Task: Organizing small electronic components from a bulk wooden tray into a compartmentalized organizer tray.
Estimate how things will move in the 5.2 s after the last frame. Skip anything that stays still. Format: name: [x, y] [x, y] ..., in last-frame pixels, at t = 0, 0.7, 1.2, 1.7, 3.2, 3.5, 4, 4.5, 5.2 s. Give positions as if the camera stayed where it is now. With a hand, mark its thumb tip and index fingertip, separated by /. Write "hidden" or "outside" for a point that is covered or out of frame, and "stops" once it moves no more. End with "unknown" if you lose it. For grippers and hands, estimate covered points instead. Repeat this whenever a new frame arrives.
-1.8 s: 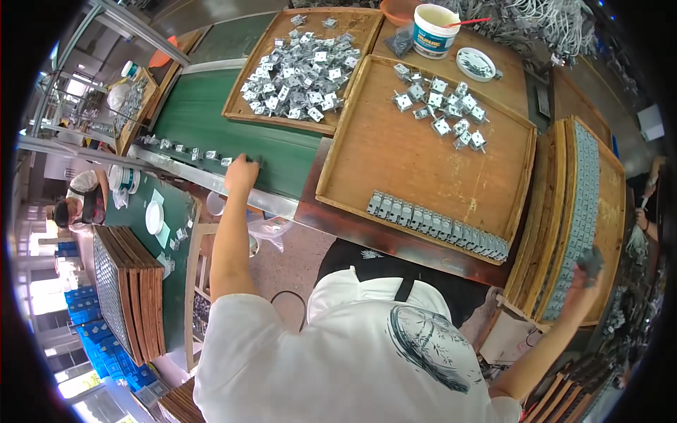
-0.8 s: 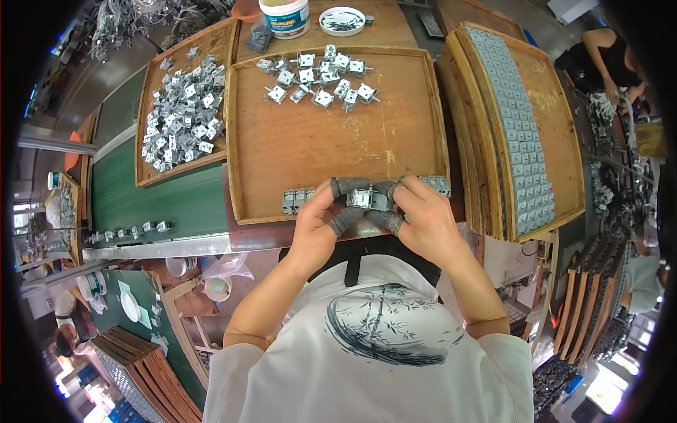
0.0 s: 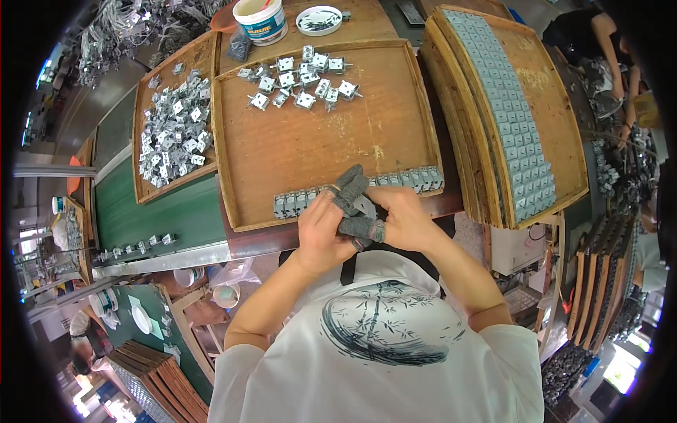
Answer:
small metal switch body: [360, 205] [249, 210] [267, 211] stops
small metal switch body: [280, 97] [280, 97] [280, 97] [279, 99] [333, 210] [323, 211] [246, 205] [258, 213] [258, 213]
small metal switch body: [168, 239] [168, 239] [168, 239] [168, 239] [168, 239] [168, 239] [168, 239] [168, 239] [217, 204]
gray metal switch cover: [366, 208] [251, 213] [267, 213] stops
gray metal switch cover: hidden hidden [553, 165] [520, 165] [344, 216] [328, 214] [246, 208] [259, 216] [259, 216]
gray metal switch cover: hidden hidden hidden hidden hidden hidden hidden [559, 178] [403, 175]
left hand: [364, 226]/[353, 187] [240, 220]/[248, 199] [268, 180]/[274, 154] [284, 110]/[271, 102] [348, 230]/[336, 178] [320, 227]/[322, 188] [230, 216]/[240, 195] [227, 216]/[228, 195] [224, 207]/[220, 191]
right hand: [354, 225]/[362, 204] [551, 162]/[549, 159] [555, 160]/[551, 156] [526, 161]/[526, 148] [341, 230]/[350, 207] [357, 222]/[364, 206] [563, 173]/[562, 167] [563, 175]/[564, 167] [398, 174]/[398, 153]

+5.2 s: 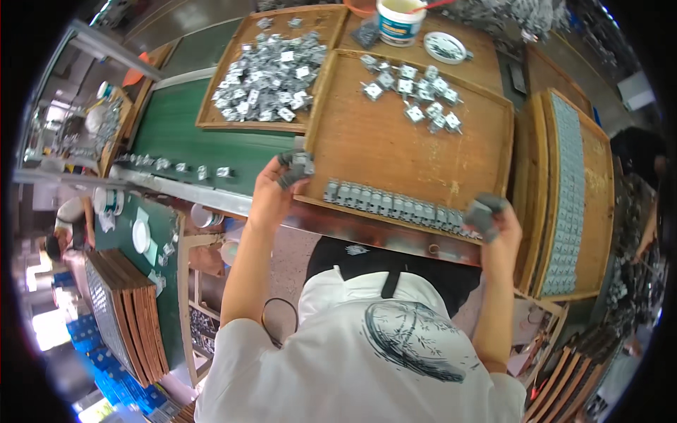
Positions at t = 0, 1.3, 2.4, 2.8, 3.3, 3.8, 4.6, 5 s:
small metal switch body: [303, 164] [406, 220] [313, 180] [316, 190] [322, 186] stops
small metal switch body: [224, 172] [224, 172] [224, 172] [224, 172] [224, 172] [318, 170] [428, 209] [417, 223]
gray metal switch cover: [477, 216] [409, 227] [308, 183] [311, 191] [321, 191] stops
gray metal switch cover: hidden hidden hidden hidden [592, 272] [462, 217] [432, 213] [419, 230]
left hand: [300, 170]/[301, 154] [409, 247]/[406, 199] [292, 184]/[310, 168] [302, 193]/[323, 169] [245, 166]/[232, 164] [318, 178]/[316, 159] [411, 233]/[422, 193] [408, 248]/[420, 201]
right hand: [477, 213]/[483, 196] [395, 241]/[407, 222] [574, 260]/[575, 251] [574, 275]/[577, 269] [593, 264]/[592, 257] [465, 216]/[465, 203] [432, 224]/[441, 216] [401, 243]/[413, 226]

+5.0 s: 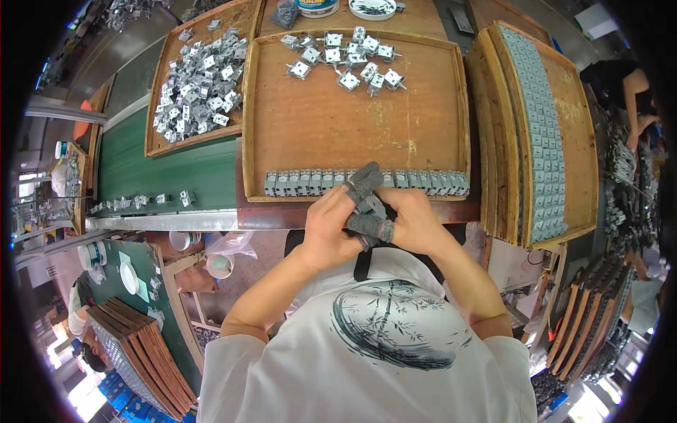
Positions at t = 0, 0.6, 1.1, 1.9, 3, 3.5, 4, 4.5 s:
small metal switch body: [366, 203] [261, 179] [249, 171] [258, 184] stops
small metal switch body: [186, 198] [186, 198] [187, 198] [187, 199] [453, 193] [458, 196] [469, 198] [460, 275]
gray metal switch cover: [373, 207] [262, 182] [252, 174] [257, 188] stops
gray metal switch cover: hidden hidden hidden [588, 225] [417, 201] [426, 197] [425, 201] [422, 237]
left hand: [371, 227]/[368, 176] [249, 187]/[259, 162] [240, 179]/[256, 165] [202, 195]/[191, 194] [392, 208]/[397, 178] [406, 208]/[413, 182] [407, 217]/[423, 170] [413, 248]/[431, 214]
right hand: [361, 224]/[372, 201] [510, 194]/[509, 184] [572, 223]/[573, 217] [586, 225]/[592, 216] [420, 215]/[438, 203] [429, 211]/[440, 198] [421, 216]/[435, 189] [403, 249]/[417, 220]

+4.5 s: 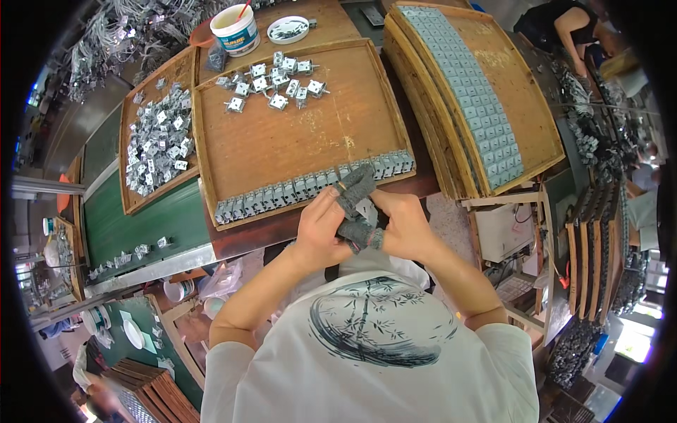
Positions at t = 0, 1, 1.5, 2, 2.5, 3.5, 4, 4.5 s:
small metal switch body: [362, 208] [358, 172] [359, 165] [365, 150] [379, 146] [382, 140] [392, 145] [395, 139]
gray metal switch cover: [368, 214] [373, 180] [377, 169] [389, 152] [389, 148] [385, 147] [394, 148] [397, 142]
gray metal switch cover: hidden hidden hidden hidden hidden hidden [457, 27] [451, 7]
left hand: [364, 227]/[363, 187] [359, 196]/[358, 157] [354, 178]/[360, 159] [362, 166]/[366, 147] [373, 169]/[380, 143] [375, 162]/[382, 130] [388, 158]/[385, 140] [326, 137]/[316, 117]
right hand: [354, 231]/[362, 202] [371, 197]/[382, 170] [386, 182]/[397, 170] [397, 171]/[404, 161] [404, 168]/[404, 157] [436, 150]/[440, 134] [459, 28]/[461, 29] [471, 13]/[470, 12]

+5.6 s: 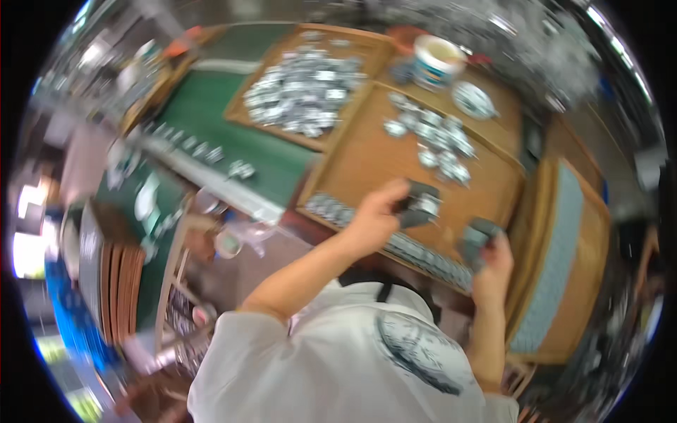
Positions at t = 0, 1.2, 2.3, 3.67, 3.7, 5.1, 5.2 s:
small metal switch body: [426, 205] hidden [461, 231] [475, 259] stops
small metal switch body: [246, 171] [246, 171] [246, 171] [258, 174] [260, 172] [454, 234] [452, 240]
gray metal switch cover: [473, 239] hidden [456, 237] [473, 262] stops
left hand: [423, 216]/[429, 193] [450, 264]/[463, 235] [449, 233]/[460, 222] [274, 179]/[268, 170] [274, 180]/[269, 171] [436, 259]/[456, 222] [436, 262]/[456, 222]
right hand: [467, 244]/[474, 225] [450, 246]/[450, 234] [584, 287]/[581, 282] [593, 193]/[596, 191] [595, 193]/[598, 191] [456, 254]/[464, 242] [447, 258]/[461, 247]

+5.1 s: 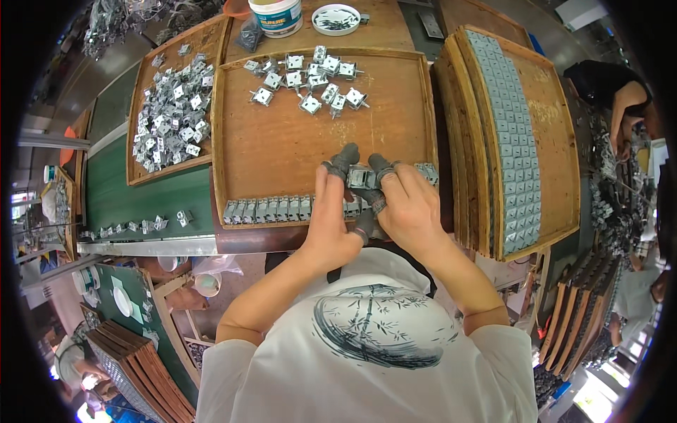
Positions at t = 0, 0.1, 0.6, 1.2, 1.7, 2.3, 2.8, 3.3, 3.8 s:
small metal switch body: [359, 178] [359, 185] [404, 201] [398, 179] [410, 174] stops
small metal switch body: [184, 218] [184, 218] [184, 218] [184, 218] [206, 206] [265, 179] [363, 192] [370, 180] [398, 196]
gray metal switch cover: [371, 180] [370, 190] [408, 205] [400, 182] [406, 179] hidden hidden hidden hidden
gray metal switch cover: hidden hidden hidden hidden [531, 48] [360, 178] [385, 194] [380, 184] [403, 201]
left hand: [361, 208]/[358, 160] [365, 210]/[359, 159] [395, 215]/[408, 175] [397, 189]/[401, 167] [208, 197]/[195, 192] [266, 191]/[256, 164] [360, 209]/[365, 174] [369, 206]/[367, 156] [393, 213]/[407, 172]
right hand: [382, 191]/[381, 175] [374, 201]/[380, 182] [415, 207]/[426, 192] [509, 65]/[507, 59] [526, 47]/[527, 43] [366, 178]/[364, 153] [392, 209]/[397, 188] [391, 198]/[389, 180] [407, 208]/[416, 185]

